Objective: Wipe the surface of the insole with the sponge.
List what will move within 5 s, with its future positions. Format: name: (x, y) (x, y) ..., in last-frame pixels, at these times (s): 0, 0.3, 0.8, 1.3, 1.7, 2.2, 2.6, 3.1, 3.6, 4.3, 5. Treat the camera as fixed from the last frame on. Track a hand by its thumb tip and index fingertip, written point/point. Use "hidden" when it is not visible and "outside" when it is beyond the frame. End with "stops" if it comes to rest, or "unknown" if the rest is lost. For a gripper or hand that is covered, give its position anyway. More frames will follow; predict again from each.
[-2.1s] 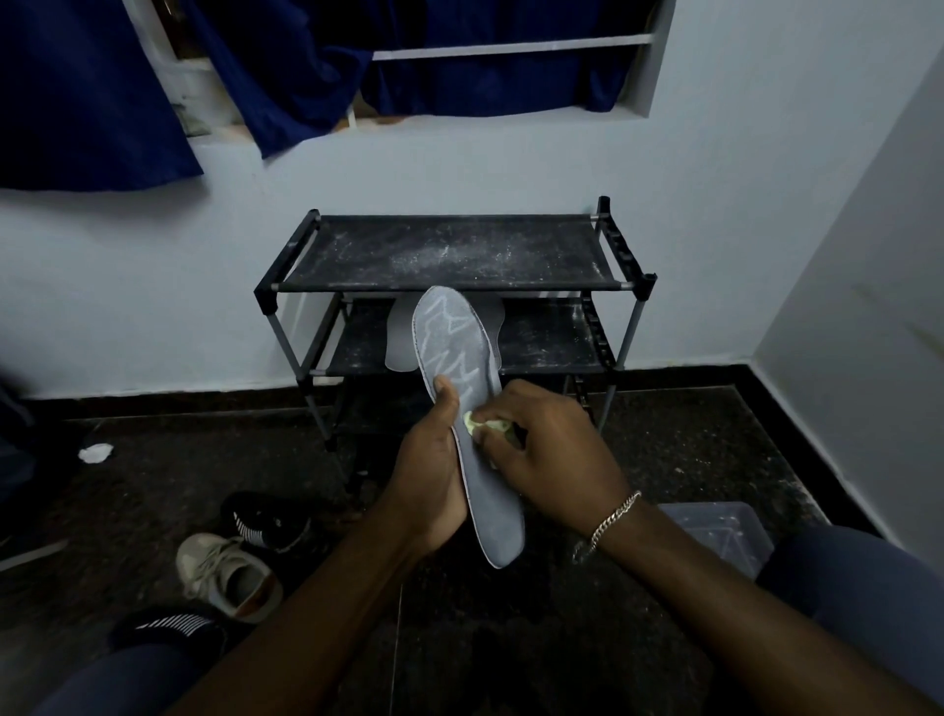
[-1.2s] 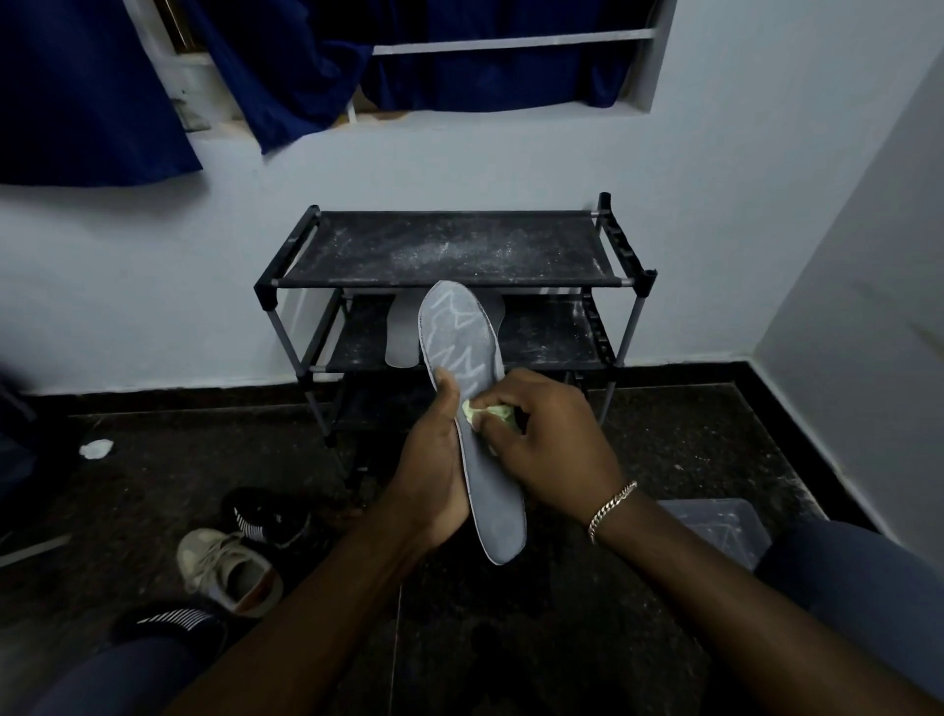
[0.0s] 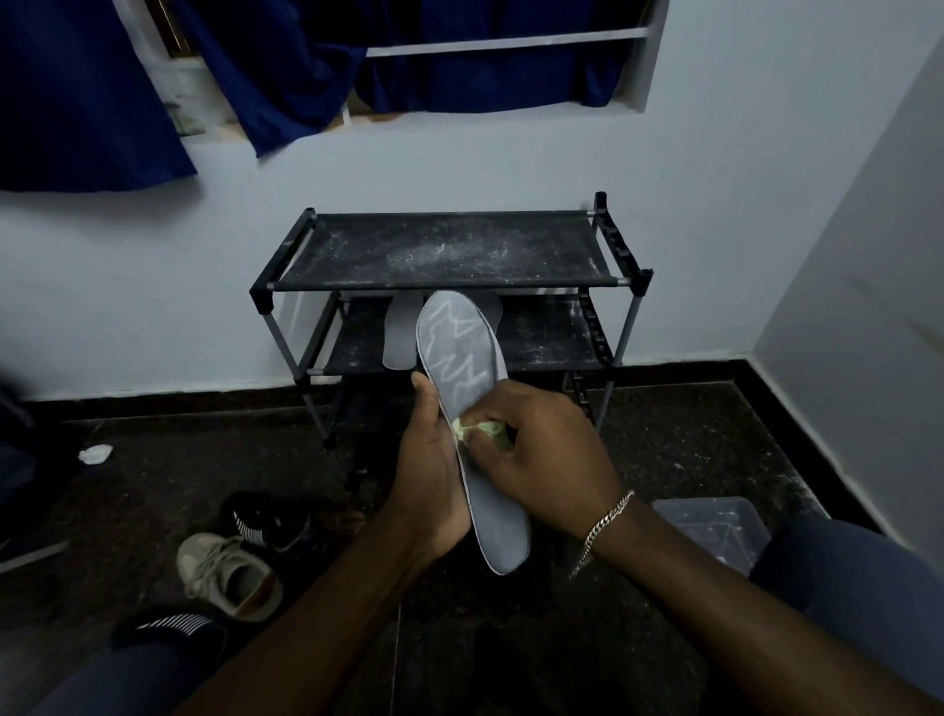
small yellow-green sponge: (475, 428) (474, 429) (509, 407) (488, 404) (480, 407) (483, 397) (478, 399) (484, 418) (506, 388) (508, 384) (514, 384)
left hand: (425, 376)/(499, 373) (426, 377)/(501, 375) (477, 386)/(528, 391) (519, 455)/(532, 402) (518, 460)/(530, 410) (516, 468)/(525, 408) (517, 456)/(527, 408) (509, 460)/(523, 412) (511, 469)/(518, 399) stops
right hand: (471, 431)/(464, 425) (472, 429)/(468, 427) (492, 406)/(495, 410) (487, 411)/(481, 406) (483, 410)/(475, 408) (484, 400)/(473, 395) (477, 402)/(464, 397) (479, 415)/(475, 413) (500, 392)/(501, 388) (500, 388)/(496, 383) (504, 383)/(506, 383)

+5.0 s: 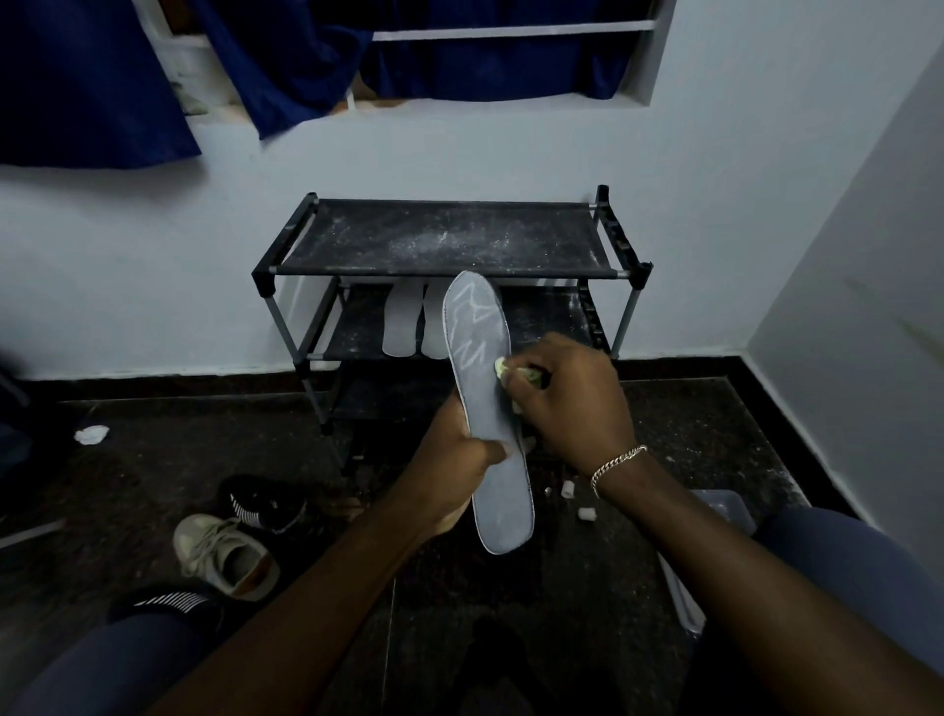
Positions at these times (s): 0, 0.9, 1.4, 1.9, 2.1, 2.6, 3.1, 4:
grey insole: (491, 412) (470, 416) (482, 417) (487, 428) (496, 428) (491, 433) (498, 435) (500, 440)
small yellow-green sponge: (515, 371) (505, 388) (513, 367) (496, 383) (515, 357) (491, 383) (508, 370) (484, 384)
left hand: (508, 456)/(511, 383) (496, 409)/(500, 388) (504, 420)/(507, 383) (514, 431)/(518, 384) (515, 437)/(518, 382) (519, 432)/(522, 385) (517, 440)/(521, 384) (516, 424)/(522, 375)
right hand: (505, 369)/(507, 370) (498, 384)/(500, 385) (507, 369)/(506, 363) (493, 383)/(492, 377) (508, 361)/(504, 354) (489, 386)/(482, 380) (505, 369)/(498, 362) (484, 382)/(472, 375)

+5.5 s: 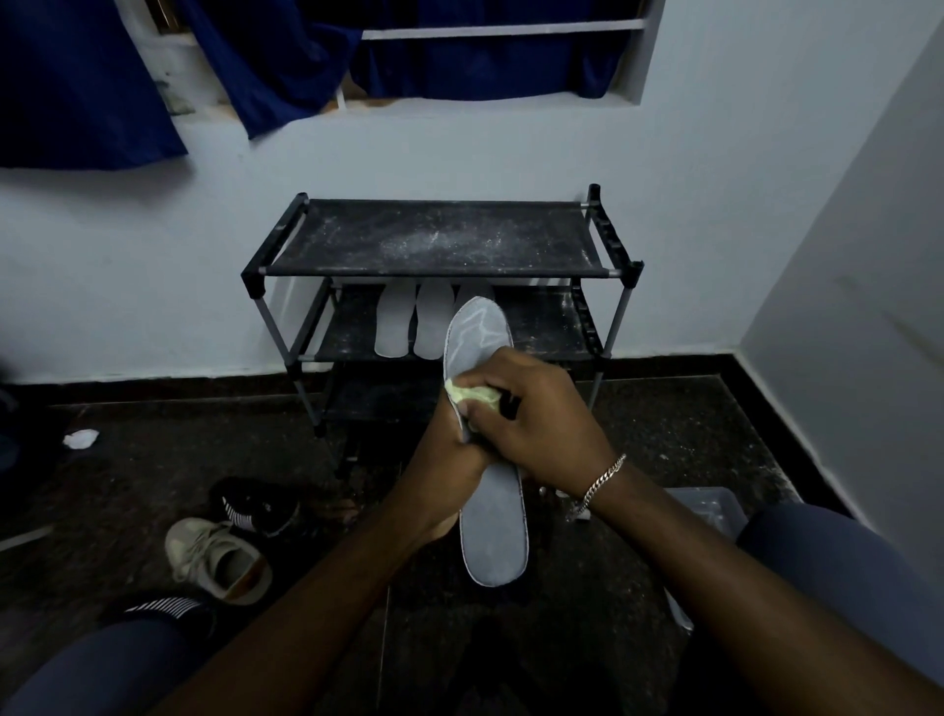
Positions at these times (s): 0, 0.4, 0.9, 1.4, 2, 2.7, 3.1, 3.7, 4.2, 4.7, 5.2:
small yellow-green sponge: (472, 394) (476, 390) (490, 371) (479, 390) (485, 371) (474, 383) (471, 388) (477, 371) (474, 385) (489, 368) (478, 389)
left hand: (503, 421)/(509, 379) (509, 436)/(510, 383) (508, 447)/(502, 369) (500, 436)/(496, 372) (501, 435)/(494, 372) (506, 442)/(495, 376) (507, 441)/(506, 385) (508, 454)/(501, 371) (505, 454)/(498, 376) (510, 456)/(502, 367) (503, 441)/(497, 373)
right hand: (472, 401)/(461, 381) (474, 392)/(466, 374) (489, 376)/(480, 360) (479, 394)/(470, 378) (480, 379)/(471, 366) (472, 383)/(461, 375) (471, 390)/(458, 383) (476, 372)/(465, 364) (475, 384)/(466, 376) (489, 366)/(480, 357) (477, 390)/(469, 381)

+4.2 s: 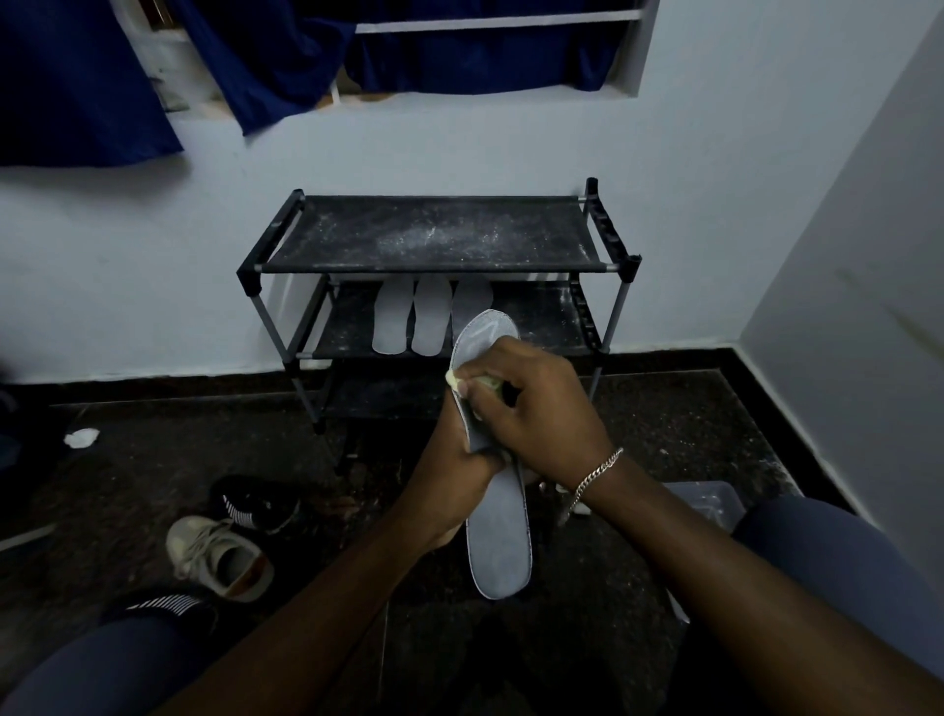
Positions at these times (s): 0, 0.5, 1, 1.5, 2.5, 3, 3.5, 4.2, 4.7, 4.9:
small yellow-green sponge: (469, 381) (484, 364) (473, 385) (494, 372) (485, 370) (492, 377) (505, 360) (513, 357) (503, 373) (516, 358)
left hand: (501, 450)/(494, 372) (506, 451)/(498, 363) (500, 437)/(493, 369) (502, 450)/(490, 359) (494, 414)/(490, 356) (500, 428)/(491, 356) (502, 436)/(494, 354) stops
right hand: (470, 379)/(461, 372) (484, 362)/(475, 352) (472, 386)/(464, 376) (488, 368)/(486, 363) (481, 375)/(479, 366) (492, 371)/(489, 366) (499, 356)/(498, 355) (503, 357)/(502, 357) (497, 374)/(496, 373) (510, 355)/(507, 356)

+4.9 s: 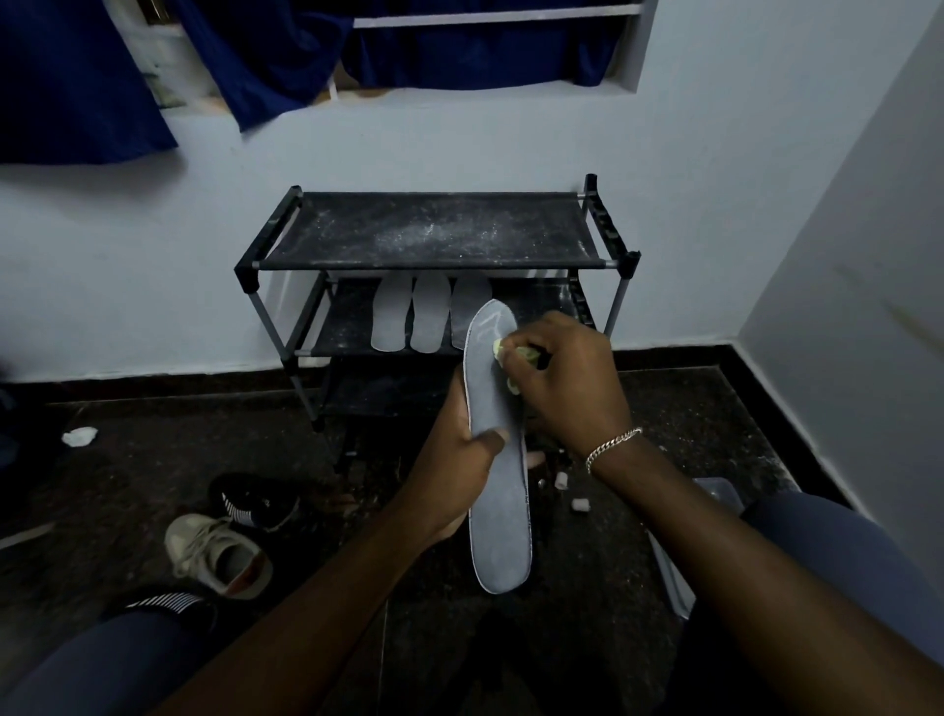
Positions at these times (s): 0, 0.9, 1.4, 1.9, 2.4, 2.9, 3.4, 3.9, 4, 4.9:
grey insole: (497, 444) (492, 450) (492, 453) (496, 458) (500, 460) (499, 462) stops
small yellow-green sponge: (515, 354) (508, 354) (502, 367) (521, 351) (507, 356) (509, 363) (506, 351) (487, 376) (494, 361) (493, 363)
left hand: (507, 436)/(498, 351) (500, 417)/(491, 358) (494, 420)/(490, 360) (499, 427)/(494, 363) stops
right hand: (509, 352)/(507, 352) (500, 359)/(498, 358) (494, 365)/(494, 365) (510, 346)/(509, 349) (498, 353)/(497, 353) (500, 354)/(500, 355) (498, 348)/(496, 348) (479, 372)/(473, 371) (487, 360)/(482, 359) (487, 367)/(481, 361)

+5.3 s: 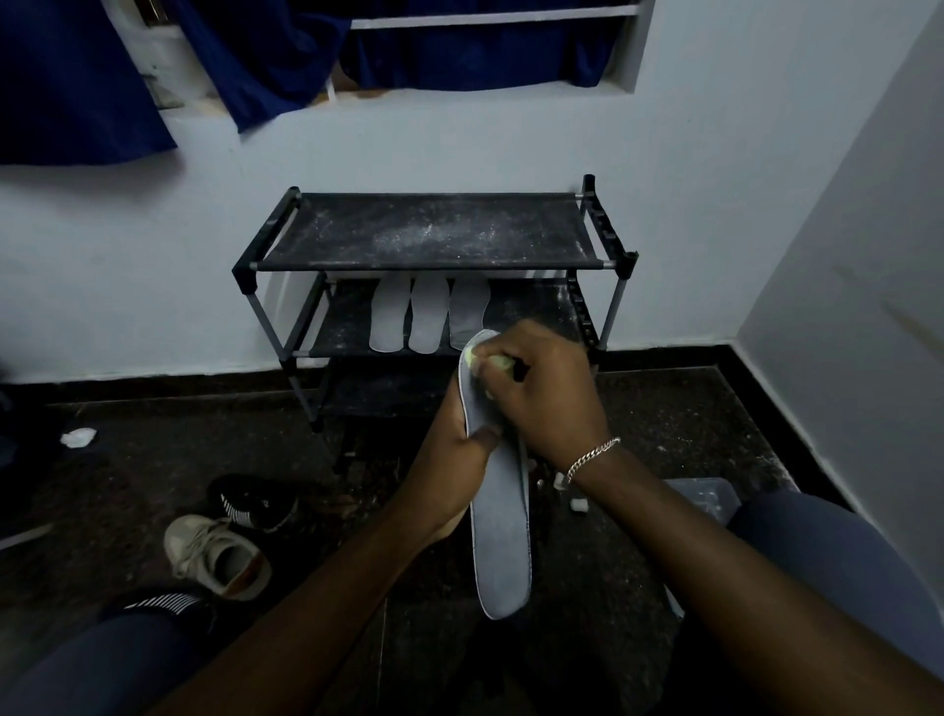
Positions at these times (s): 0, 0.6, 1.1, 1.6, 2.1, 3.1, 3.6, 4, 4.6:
grey insole: (499, 471) (499, 473) (498, 475) (496, 475) (495, 472) (483, 467) (486, 470) (486, 469) (461, 442)
small yellow-green sponge: (487, 362) (506, 350) (505, 352) (494, 372) (514, 358) (513, 366) (508, 362) (506, 361) (496, 388)
left hand: (493, 413)/(483, 365) (495, 427)/(486, 362) (498, 430)/(494, 357) (497, 429)/(490, 357) (494, 430)/(493, 362) (489, 424)/(485, 359) (493, 430)/(495, 362) (489, 427)/(489, 358) (462, 393)/(456, 364)
right hand: (483, 369)/(474, 362) (503, 347)/(498, 341) (499, 348)/(497, 342) (489, 365)/(489, 365) (507, 350)/(507, 354) (503, 361)/(506, 368) (504, 359)/(501, 352) (503, 359)/(500, 349) (490, 387)/(490, 380)

